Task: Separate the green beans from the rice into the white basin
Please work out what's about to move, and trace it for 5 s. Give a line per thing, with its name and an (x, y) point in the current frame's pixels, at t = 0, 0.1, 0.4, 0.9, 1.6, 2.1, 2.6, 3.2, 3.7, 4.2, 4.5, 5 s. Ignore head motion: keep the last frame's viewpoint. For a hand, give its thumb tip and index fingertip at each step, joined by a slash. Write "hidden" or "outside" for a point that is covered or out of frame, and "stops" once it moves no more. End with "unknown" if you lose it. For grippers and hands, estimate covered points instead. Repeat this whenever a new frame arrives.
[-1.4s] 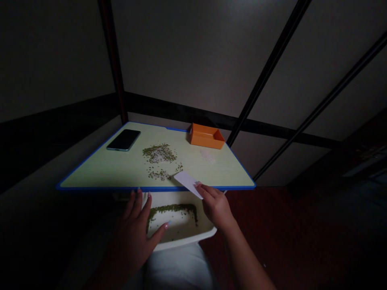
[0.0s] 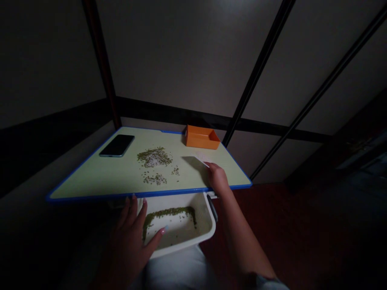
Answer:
white plastic scraper card: (203, 163) (202, 162) (205, 156) (188, 159) (185, 161) (184, 166) (185, 168) (203, 177) (197, 179) (191, 177) stops
right hand: (209, 170)/(201, 163) (209, 169)/(203, 163) (213, 163)/(209, 162) (198, 160)/(197, 163) (195, 163)/(193, 165) (196, 165)/(195, 169) (198, 166)/(199, 171) (216, 181)/(215, 187) (209, 182)/(209, 189) (202, 180)/(204, 188) stops

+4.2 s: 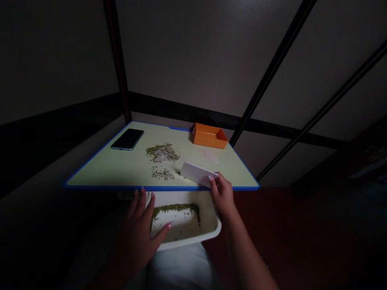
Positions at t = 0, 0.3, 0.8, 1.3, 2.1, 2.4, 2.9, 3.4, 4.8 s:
white plastic scraper card: (198, 174) (198, 173) (198, 173) (197, 170) (197, 169) (198, 169) (198, 170) (198, 170) (194, 166)
right hand: (210, 178)/(211, 186) (209, 177)/(210, 185) (209, 177)/(210, 184) (208, 173)/(209, 180) (208, 168)/(208, 174) (209, 169)/(208, 173) (210, 170)/(209, 175) (209, 170)/(209, 176) (205, 162)/(204, 165)

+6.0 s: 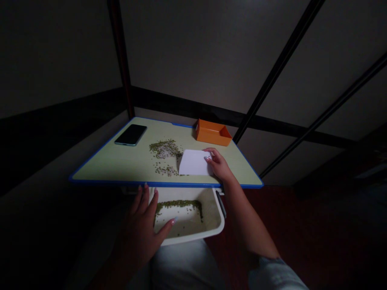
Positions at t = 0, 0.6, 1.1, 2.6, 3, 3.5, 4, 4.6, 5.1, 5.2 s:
white plastic scraper card: hidden (196, 167) (195, 170) (196, 169) (197, 169) (208, 155) (209, 161) (209, 163) (205, 169) (205, 169)

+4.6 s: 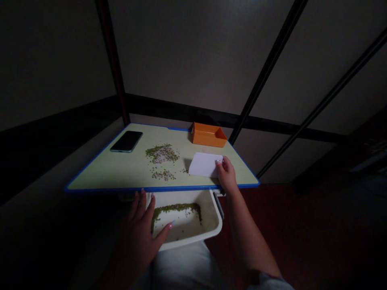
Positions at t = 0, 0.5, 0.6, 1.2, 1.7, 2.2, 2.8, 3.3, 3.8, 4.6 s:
white plastic scraper card: (206, 165) (202, 172) (202, 172) (206, 168) (191, 184) (192, 184) (197, 182) (201, 182) (195, 180) (200, 172)
right hand: (217, 161)/(216, 161) (213, 164)/(212, 164) (212, 164)/(211, 164) (220, 171)/(221, 176) (210, 195)/(199, 194) (208, 197)/(199, 196) (213, 196)/(203, 193) (216, 193)/(208, 192) (212, 190)/(202, 189) (213, 181)/(207, 178)

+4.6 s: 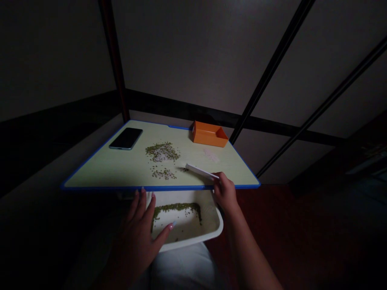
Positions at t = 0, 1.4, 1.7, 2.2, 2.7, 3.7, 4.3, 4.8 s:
white plastic scraper card: (201, 172) (203, 178) (197, 181) (201, 179) (202, 176) stops
right hand: (214, 181)/(208, 178) (217, 186)/(210, 185) (214, 190)/(202, 185) (216, 189)/(206, 183) (215, 185)/(207, 181) (214, 182)/(208, 179) (215, 183)/(209, 180) (214, 178)/(211, 178)

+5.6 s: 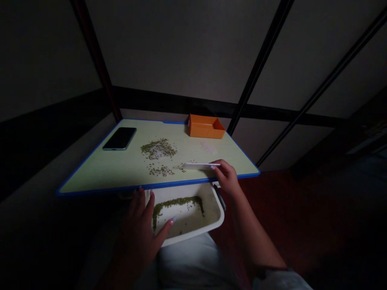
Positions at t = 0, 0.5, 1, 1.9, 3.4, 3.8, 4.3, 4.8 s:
white plastic scraper card: (200, 166) (197, 165) (197, 167) (203, 162) (193, 160) (193, 162) (191, 165) (192, 166)
right hand: (212, 167)/(210, 169) (208, 165)/(207, 168) (208, 166)/(208, 169) (214, 158)/(214, 157) (203, 157)/(203, 148) (202, 158)/(200, 148) stops

